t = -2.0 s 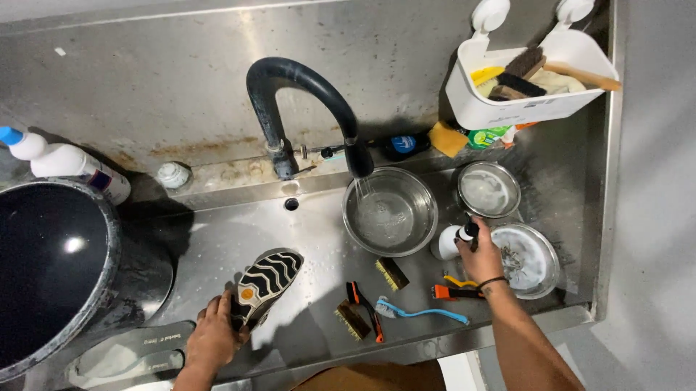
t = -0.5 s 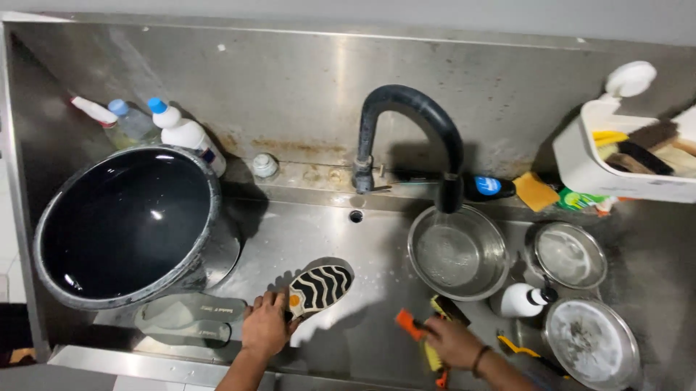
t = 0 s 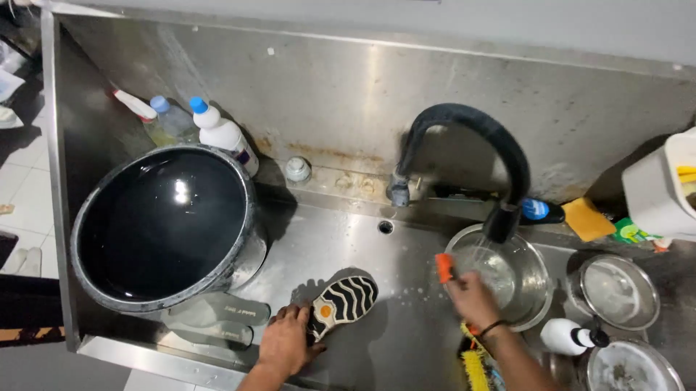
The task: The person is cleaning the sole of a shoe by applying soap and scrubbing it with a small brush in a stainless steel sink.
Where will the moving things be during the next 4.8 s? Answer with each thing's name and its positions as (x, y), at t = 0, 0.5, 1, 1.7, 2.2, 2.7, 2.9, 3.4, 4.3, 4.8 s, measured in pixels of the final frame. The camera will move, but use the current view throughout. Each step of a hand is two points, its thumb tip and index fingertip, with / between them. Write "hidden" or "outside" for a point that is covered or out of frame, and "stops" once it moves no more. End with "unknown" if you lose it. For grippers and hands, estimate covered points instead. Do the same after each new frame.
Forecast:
shoe with black-and-white wavy sole: (331, 310) (340, 316) (338, 317) (340, 311) (337, 310) (331, 310) (332, 309) (339, 305) (338, 297) (339, 306)
small orange-headed scrub brush: (451, 282) (385, 288) (373, 290) (352, 298) (340, 306) (350, 285) (373, 287) (363, 323) (388, 279) (379, 308)
left hand: (323, 345)/(307, 301) (326, 347)/(318, 320) (325, 343)/(320, 320) (328, 342)/(324, 325) (333, 343)/(316, 317) (328, 347)/(309, 314) (328, 347)/(310, 315) (340, 346)/(316, 323) (335, 336)/(312, 309) (340, 335)/(318, 322)
right hand: (443, 283)/(450, 289) (380, 288)/(385, 303) (364, 285)/(372, 302) (347, 294)/(357, 308) (338, 305)/(346, 308) (346, 305)/(349, 310) (366, 297)/(373, 308) (362, 319)/(372, 331) (382, 274)/(385, 296) (376, 293)/(378, 314)

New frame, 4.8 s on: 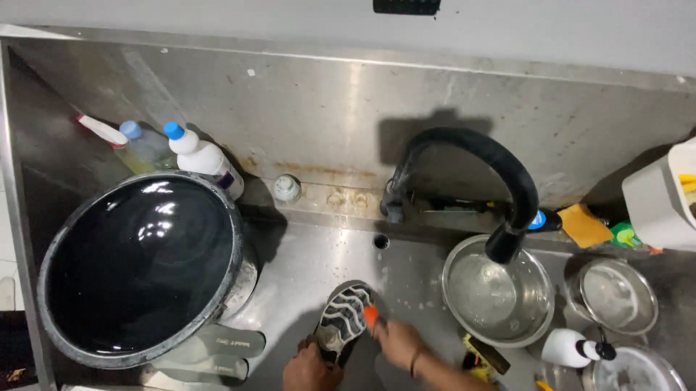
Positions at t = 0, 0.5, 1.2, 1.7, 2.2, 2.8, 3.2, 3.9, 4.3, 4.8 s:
shoe with black-and-white wavy sole: (339, 326) (344, 322) (347, 323) (346, 314) (313, 328) (323, 347) (316, 363) (318, 366) (328, 362) (332, 361)
small orange-headed scrub brush: (381, 325) (371, 335) (370, 298) (357, 332) (493, 297) (391, 337) (393, 321) (378, 350) (411, 306) (405, 315)
left hand: (343, 357)/(318, 344) (346, 366)/(322, 347) (350, 367)/(326, 345) (350, 361)/(321, 340) (352, 356)/(336, 292) (349, 372)/(341, 306) (341, 389)/(332, 326) (345, 384)/(334, 326) (348, 384)/(338, 325) (352, 377)/(337, 325)
right hand: (377, 310)/(380, 331) (366, 328)/(377, 346) (362, 298)/(373, 316) (358, 343)/(361, 340) (489, 300)/(491, 311) (398, 326)/(407, 340) (396, 323)/(403, 328) (373, 336)/(393, 330) (396, 313)/(409, 317) (400, 316)/(410, 322)

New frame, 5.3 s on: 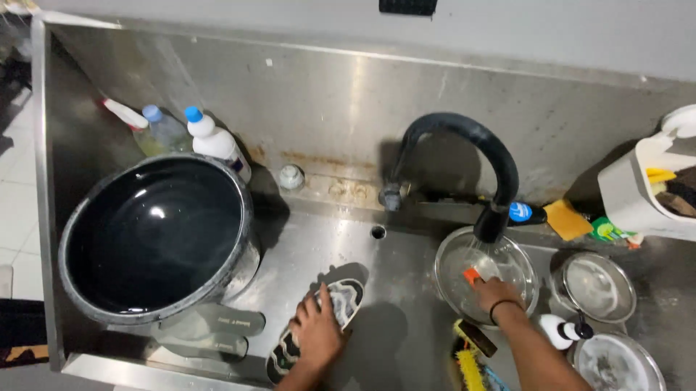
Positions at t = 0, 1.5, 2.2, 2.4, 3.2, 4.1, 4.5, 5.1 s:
shoe with black-and-white wavy sole: (318, 329) (326, 335) (327, 340) (327, 339) (325, 331) (324, 333) (323, 335) (328, 329)
small orange-headed scrub brush: (480, 285) (373, 300) (382, 315) (379, 328) (376, 325) (363, 297) (375, 313) (477, 288)
left hand: (347, 337)/(321, 289) (335, 335)/(331, 300) (343, 351)/(330, 300) (341, 344)/(331, 301) (347, 347)/(329, 298) (343, 345)/(330, 299) (343, 347)/(329, 299) (345, 345)/(335, 295)
right hand: (481, 293)/(484, 298) (370, 305)/(370, 301) (379, 315)/(384, 317) (378, 326)/(383, 333) (372, 325)/(378, 326) (350, 296)/(356, 290) (369, 314)/(375, 317) (468, 295)/(478, 295)

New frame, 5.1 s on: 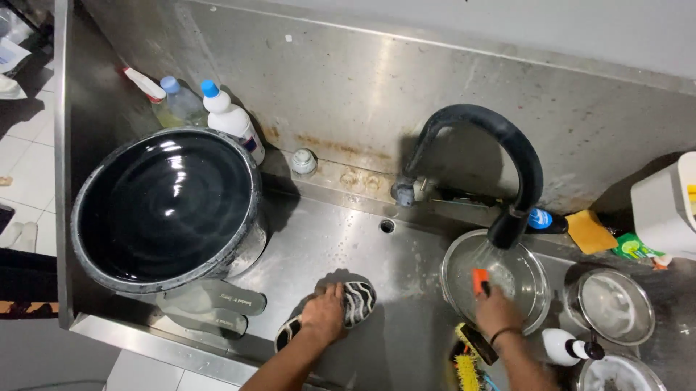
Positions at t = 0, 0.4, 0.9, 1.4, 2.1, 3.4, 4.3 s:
small orange-headed scrub brush: (485, 292) (366, 293) (380, 306) (360, 283) (378, 341) (370, 295) (364, 298)
left hand: (343, 332)/(338, 282) (338, 321)/(325, 287) (327, 310)/(325, 291) (336, 316)/(327, 288) (334, 313)/(328, 295) (345, 323)/(327, 290) (351, 331)/(332, 297)
right hand: (474, 297)/(485, 299) (367, 295)/(364, 281) (380, 311)/(371, 291) (371, 294)/(355, 273) (381, 337)/(379, 317) (364, 297)/(359, 280) (365, 307)/(358, 289)

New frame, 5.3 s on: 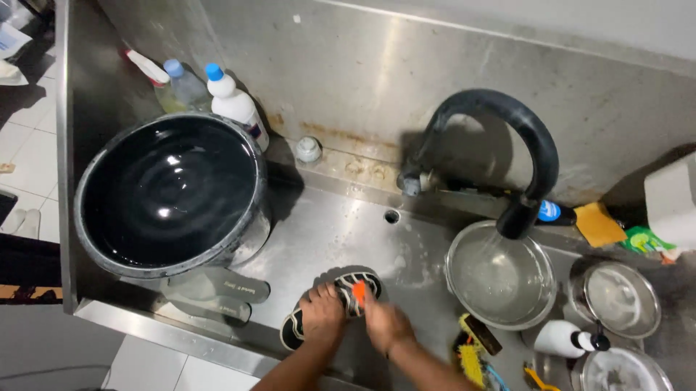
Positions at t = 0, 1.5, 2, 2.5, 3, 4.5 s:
shoe with black-and-white wavy sole: (332, 308) (335, 303) (334, 300) (345, 308) (344, 303) (345, 294)
small orange-headed scrub brush: (368, 303) (386, 301) (346, 278) (371, 307) (369, 309) (448, 291)
left hand: (335, 305)/(326, 288) (333, 321)/(321, 296) (328, 301)/(328, 295) (333, 304)/(333, 295) (334, 310)/(330, 298) (335, 315)/(328, 293)
right hand: (366, 310)/(364, 292) (390, 305)/(384, 297) (359, 294)/(342, 276) (369, 306)/(358, 289) (371, 319)/(367, 308) (439, 290)/(446, 292)

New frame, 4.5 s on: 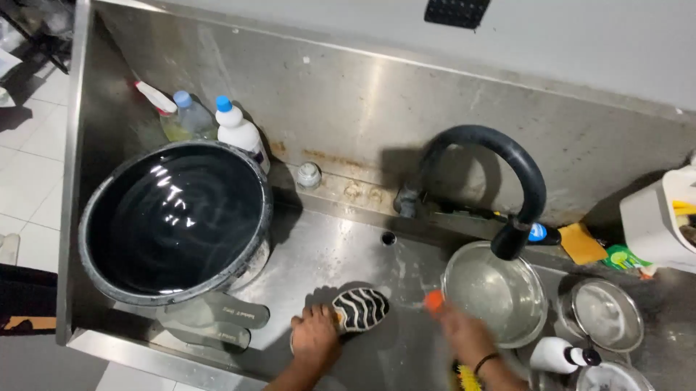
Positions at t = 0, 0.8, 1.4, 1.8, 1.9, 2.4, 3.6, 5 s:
shoe with black-and-white wavy sole: (343, 316) (347, 318) (350, 325) (350, 322) (352, 325) (342, 323) (315, 329) (324, 319)
small orange-headed scrub brush: (445, 313) (361, 308) (371, 335) (365, 314) (365, 343) (391, 299) (375, 300) (369, 306)
left hand: (333, 338)/(326, 315) (331, 344)/(328, 325) (332, 352)/(326, 327) (332, 346)/(328, 331) (329, 349)/(326, 328) (320, 359)/(310, 325) (280, 339)/(284, 323) (314, 356)/(299, 310)
right hand: (436, 311)/(442, 314) (362, 322)/(355, 313) (371, 337)/(368, 330) (363, 324)/(362, 314) (369, 343)/(365, 328) (378, 289)/(382, 303) (378, 307)/(376, 310) (366, 307)/(369, 314)

